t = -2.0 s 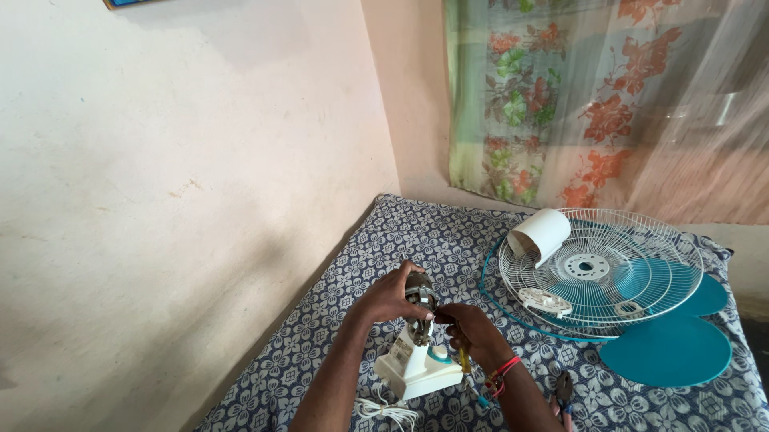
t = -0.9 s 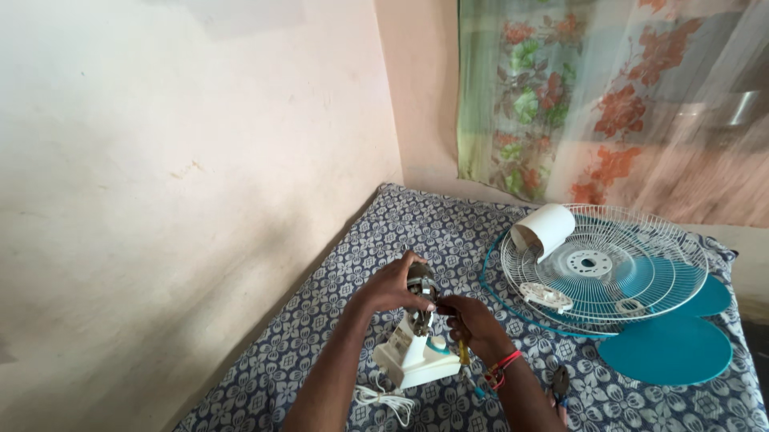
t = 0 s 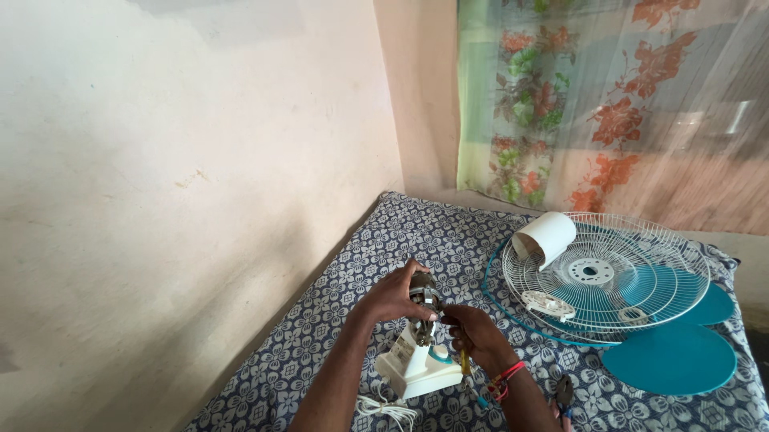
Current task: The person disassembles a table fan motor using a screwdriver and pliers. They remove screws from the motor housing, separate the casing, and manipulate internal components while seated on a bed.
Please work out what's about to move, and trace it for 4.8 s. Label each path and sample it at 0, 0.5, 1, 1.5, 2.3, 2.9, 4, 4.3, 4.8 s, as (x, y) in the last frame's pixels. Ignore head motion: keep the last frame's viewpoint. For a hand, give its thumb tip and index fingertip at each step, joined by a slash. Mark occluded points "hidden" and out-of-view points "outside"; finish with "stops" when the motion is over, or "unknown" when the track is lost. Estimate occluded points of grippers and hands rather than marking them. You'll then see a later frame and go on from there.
table fan motor on white base: (422, 331) (421, 331) (421, 331) (423, 331) (423, 332) (424, 332) (438, 331) stops
yellow-handled screwdriver: (465, 360) (463, 359) (464, 360) (466, 361) (463, 362) (492, 375) (528, 405) (482, 334) (478, 367)
small metal screw: hidden hidden hidden (439, 316) (440, 316) (472, 342) hidden hidden hidden
left hand: (433, 322)/(423, 273) (434, 323)/(423, 273) (436, 322)/(424, 272) (435, 323)/(424, 273) (435, 323)/(424, 274) (439, 324)/(429, 274) (459, 322)/(450, 272) stops
right hand: (450, 307)/(441, 314) (450, 310)/(442, 316) (452, 308)/(443, 315) (452, 309)/(444, 315) (448, 312)/(442, 319) (473, 324)/(471, 332) (518, 355)/(520, 357) (502, 319)/(486, 311) (479, 342)/(466, 336)

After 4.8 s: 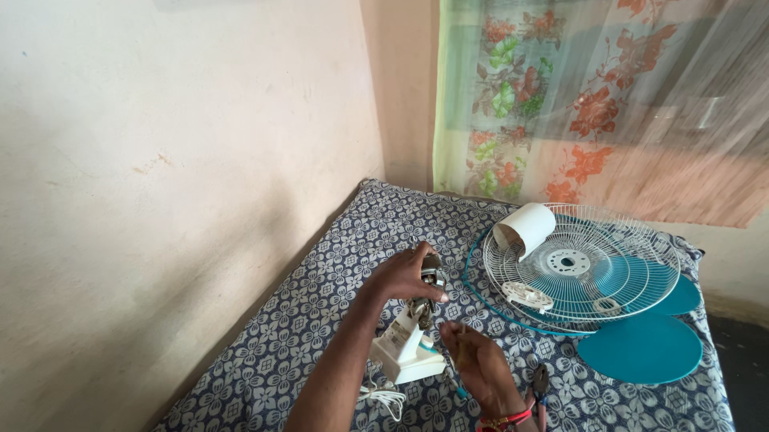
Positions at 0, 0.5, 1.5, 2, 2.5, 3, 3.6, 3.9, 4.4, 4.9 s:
yellow-handled screwdriver: (461, 353) (467, 302) (459, 281) (454, 283) stops
left hand: (445, 304)/(432, 257) (441, 301)/(430, 254) (436, 290)/(436, 251) (427, 292)/(433, 251) (421, 294)/(432, 251) (425, 291)/(433, 252) (431, 297)/(432, 250) stops
right hand: (463, 328)/(450, 322) (465, 315)/(468, 294) (438, 284)/(454, 274) (438, 278)/(452, 279) (437, 280)/(451, 281) (436, 280)/(450, 281) stops

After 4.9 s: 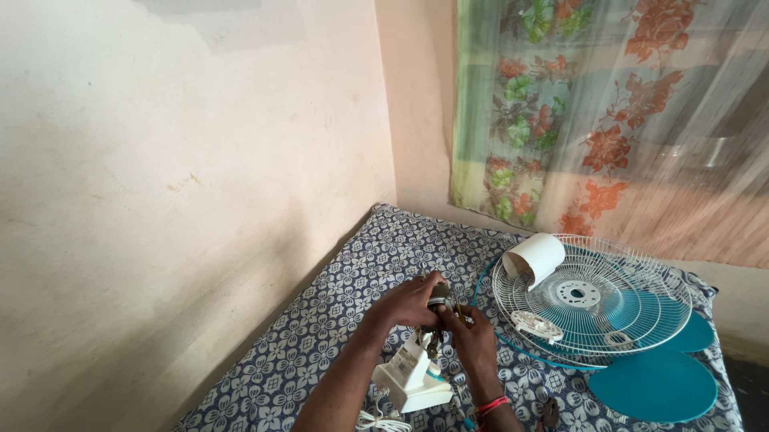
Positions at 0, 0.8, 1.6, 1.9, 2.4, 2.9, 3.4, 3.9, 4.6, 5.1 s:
yellow-handled screwdriver: (461, 313) (461, 314) (461, 315) (459, 314) (461, 317) (460, 318) (461, 319) (459, 319) (466, 313) (485, 318)
left hand: (435, 326)/(440, 280) (437, 323)/(442, 280) (438, 326)/(441, 280) (438, 328)/(440, 281) (437, 327)/(439, 281) (438, 331)/(441, 282) (437, 328)/(442, 283) (436, 326)/(442, 280) (441, 333)/(441, 283) (452, 293)/(436, 284)
right hand: (443, 308)/(453, 312) (445, 311)/(453, 315) (445, 311)/(454, 314) (443, 311)/(453, 313) (442, 311)/(455, 316) (444, 314)/(455, 314) (444, 312)/(456, 316) (443, 313)/(457, 314) (458, 316)/(459, 307) (474, 320)/(465, 326)

